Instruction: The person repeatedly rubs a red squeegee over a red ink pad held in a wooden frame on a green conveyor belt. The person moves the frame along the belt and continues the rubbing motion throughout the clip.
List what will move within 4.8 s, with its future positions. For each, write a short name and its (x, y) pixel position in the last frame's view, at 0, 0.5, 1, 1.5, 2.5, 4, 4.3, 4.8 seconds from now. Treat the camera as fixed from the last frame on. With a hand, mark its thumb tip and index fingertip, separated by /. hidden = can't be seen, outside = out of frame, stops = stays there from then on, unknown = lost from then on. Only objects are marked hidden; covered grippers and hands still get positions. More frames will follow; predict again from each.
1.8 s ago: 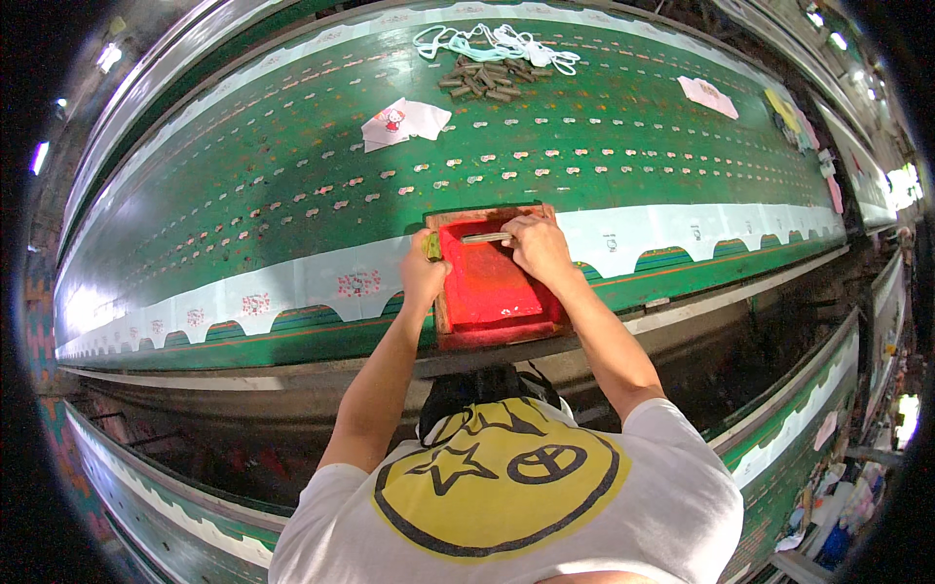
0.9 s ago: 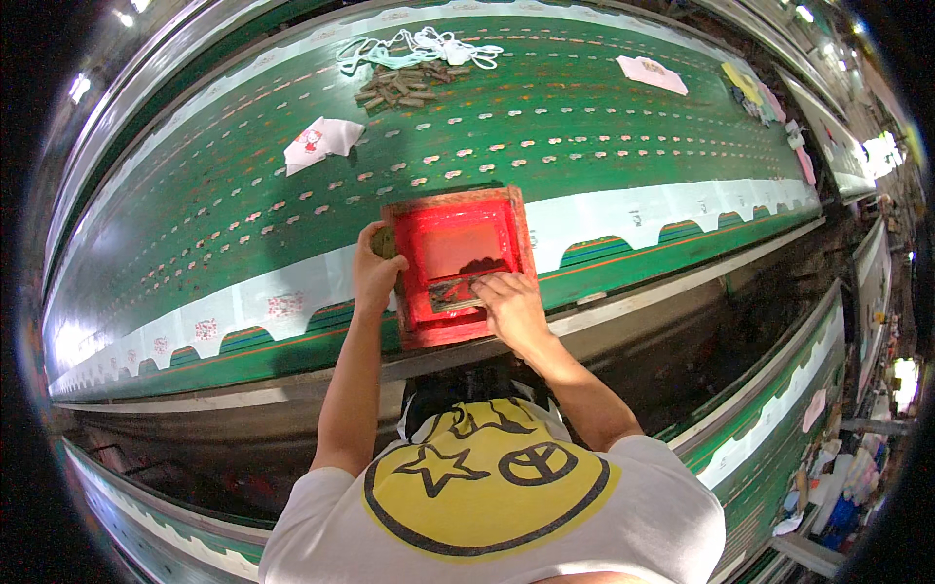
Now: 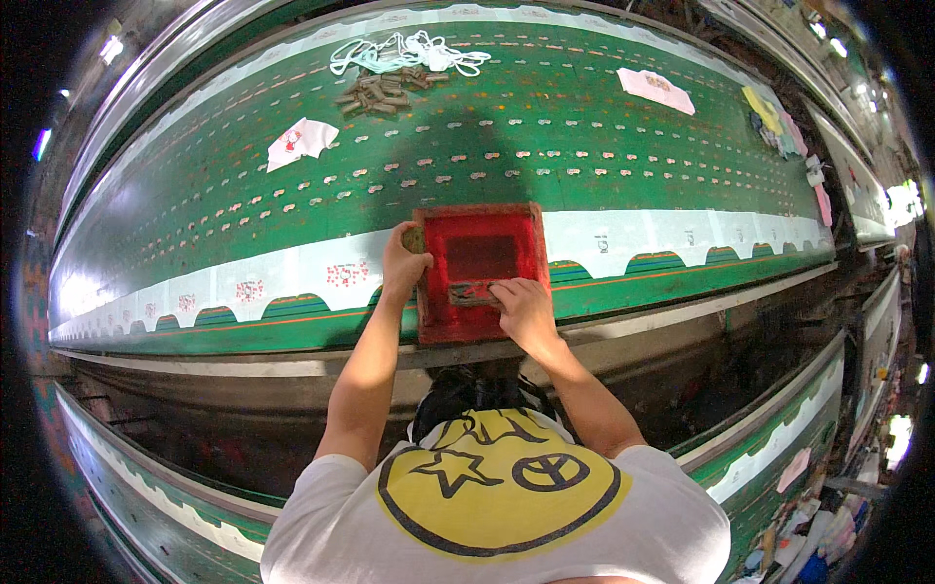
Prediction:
wooden printing screen with red ink: (482, 273) (484, 274) (485, 274) (483, 273) (487, 275) (493, 274) (559, 258) (590, 262)
ink-stained squeegee: (481, 293) (484, 297) (482, 296) (478, 252) (490, 237) (489, 295) (561, 283) (604, 283)
left hand: (428, 260)/(412, 226) (433, 260)/(418, 227) (434, 263)/(420, 229) (435, 261)/(420, 228) (426, 243)/(421, 231) (441, 256)/(425, 224) (507, 244)/(490, 212) (547, 245)/(531, 217)
right hand: (505, 304)/(495, 288) (507, 308)/(497, 292) (507, 307)/(497, 290) (501, 262)/(492, 247) (515, 240)/(504, 229) (518, 309)/(507, 290) (585, 290)/(576, 277) (617, 289)/(615, 279)

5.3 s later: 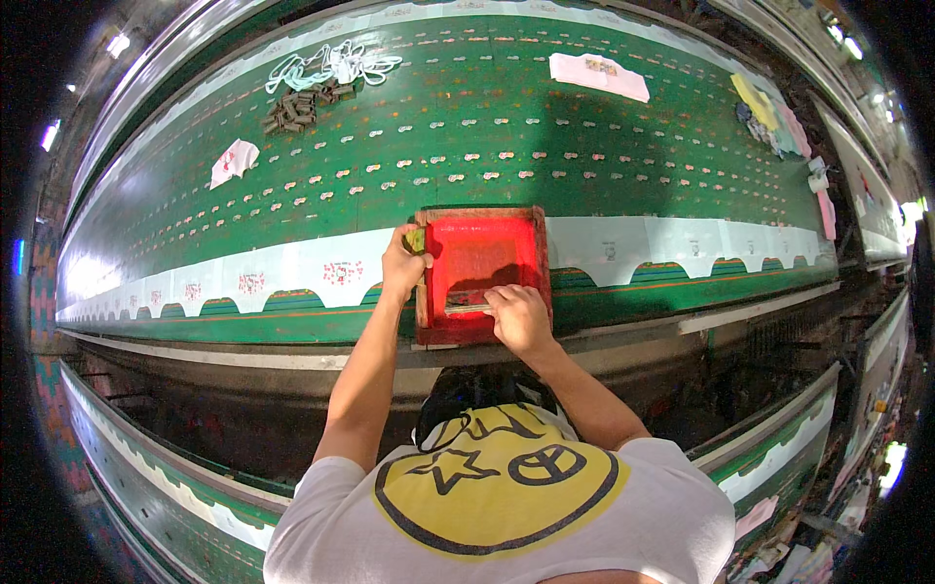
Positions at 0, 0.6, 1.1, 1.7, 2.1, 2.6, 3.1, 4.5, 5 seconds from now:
wooden printing screen with red ink: (482, 274) (482, 277) (487, 276) (500, 270) (588, 265) (597, 267) (600, 267) (600, 269) (633, 261)
ink-stained squeegee: (478, 301) (481, 306) (480, 234) (501, 294) (595, 288) (611, 292) (612, 292) (608, 283) (645, 281)
left hand: (429, 259)/(416, 228) (431, 260)/(418, 232) (435, 259)/(422, 230) (446, 255)/(432, 224) (538, 247)/(522, 217) (549, 250)/(537, 221) (555, 252)/(541, 223) (557, 252)/(541, 223) (591, 247)/(579, 213)
right hand: (493, 309)/(491, 296) (501, 315)/(492, 298) (489, 242)/(490, 236) (519, 304)/(515, 290) (608, 297)/(606, 285) (622, 299)/(623, 289) (627, 299)/(622, 288) (623, 286)/(618, 277) (659, 290)/(655, 278)

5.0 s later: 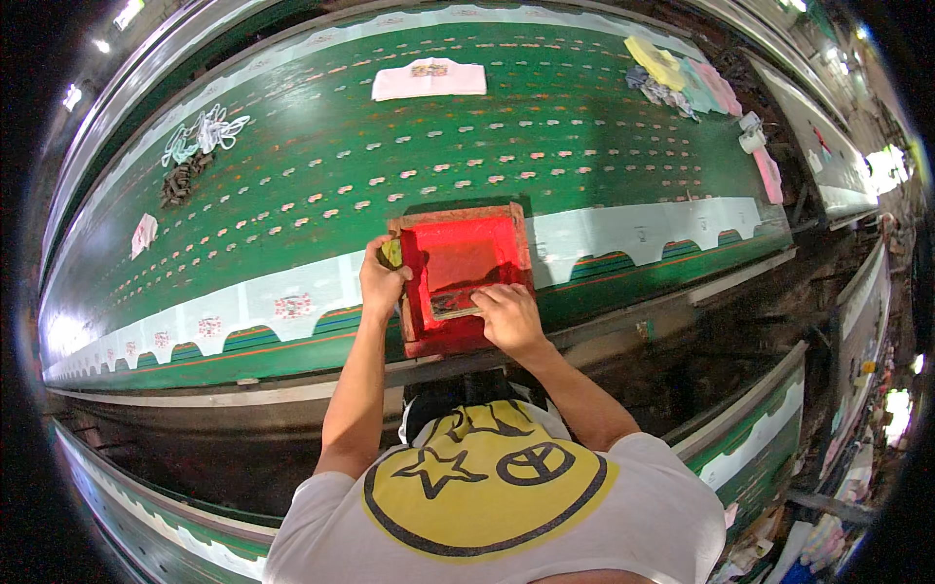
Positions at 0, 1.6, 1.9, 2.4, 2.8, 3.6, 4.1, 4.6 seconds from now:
wooden printing screen with red ink: (465, 279) (536, 275) (538, 269) (538, 270) (551, 262) (625, 252) stops
ink-stained squeegee: (463, 304) (553, 304) (539, 252) (545, 283) (563, 282) (642, 269) (649, 278) (632, 213)
left hand: (409, 273)/(392, 240) (489, 264)/(466, 236) (492, 259)/(468, 230) (491, 260)/(469, 231) (503, 255)/(486, 224) (589, 240)/(570, 214) stops
right hand: (484, 310)/(477, 298) (572, 311)/(563, 300) (555, 257)/(549, 246) (564, 288)/(556, 277) (583, 288)/(576, 277) (655, 275)/(650, 264) (661, 283)/(657, 274) (642, 216)/(641, 212)

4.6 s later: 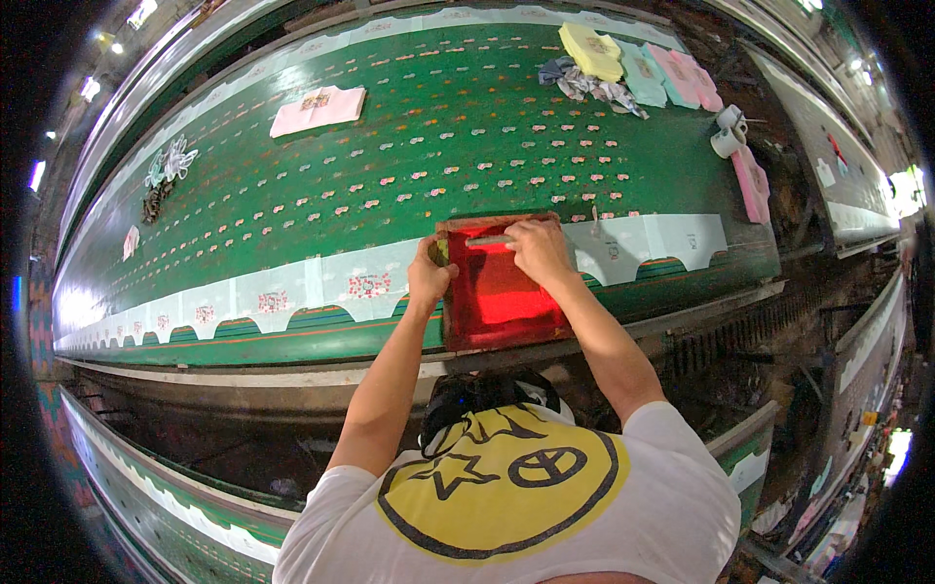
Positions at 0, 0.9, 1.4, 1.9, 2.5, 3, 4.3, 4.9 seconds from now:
wooden printing screen with red ink: (505, 282) (534, 270) (603, 266) (601, 267) (608, 267) (608, 268) (680, 254) (678, 256)
ink-stained squeegee: (497, 239) (539, 299) (615, 286) (612, 288) (616, 285) (606, 235) (694, 272) (695, 275)
left hand: (456, 268)/(436, 238) (479, 260)/(462, 230) (559, 253)/(543, 224) (558, 254)/(540, 227) (564, 254)/(545, 226) (568, 256)/(550, 226) (650, 239)/(636, 214) (647, 244)/(633, 218)
right hand: (511, 242)/(510, 237) (559, 305)/(551, 293) (629, 291)/(624, 283) (627, 293)/(622, 283) (631, 289)/(625, 281) (618, 238)/(616, 232) (706, 278)/(702, 269) (707, 278)/(702, 270)

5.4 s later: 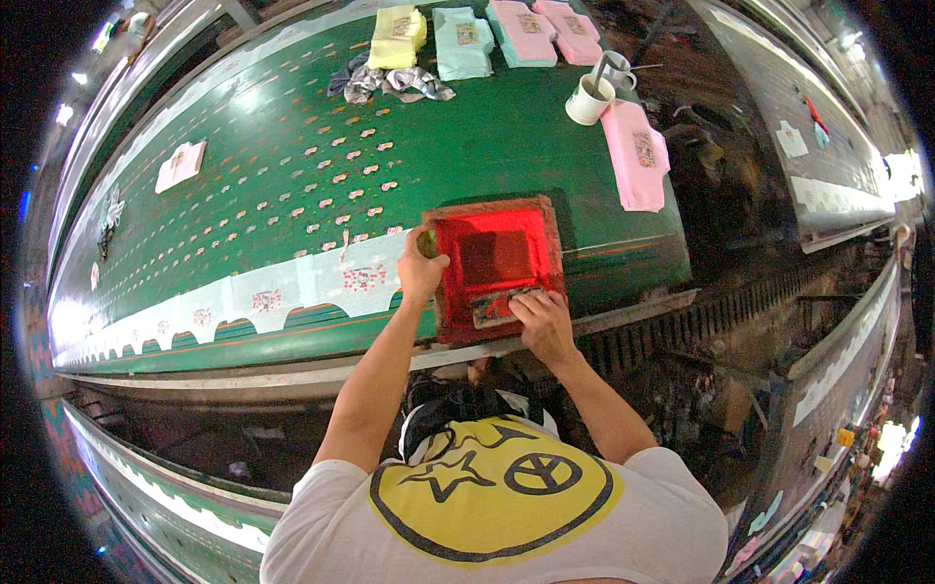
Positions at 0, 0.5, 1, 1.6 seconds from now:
wooden printing screen with red ink: (495, 269) (499, 268) (494, 267) (343, 298)
ink-stained squeegee: (503, 308) (492, 225) (503, 312) (369, 358)
left hand: (443, 256)/(422, 226) (450, 252)/(429, 222) (441, 251)/(421, 223) (296, 330)/(264, 313)
right hand: (523, 315)/(514, 304) (505, 227)/(504, 218) (521, 328)/(512, 314) (390, 338)/(379, 329)

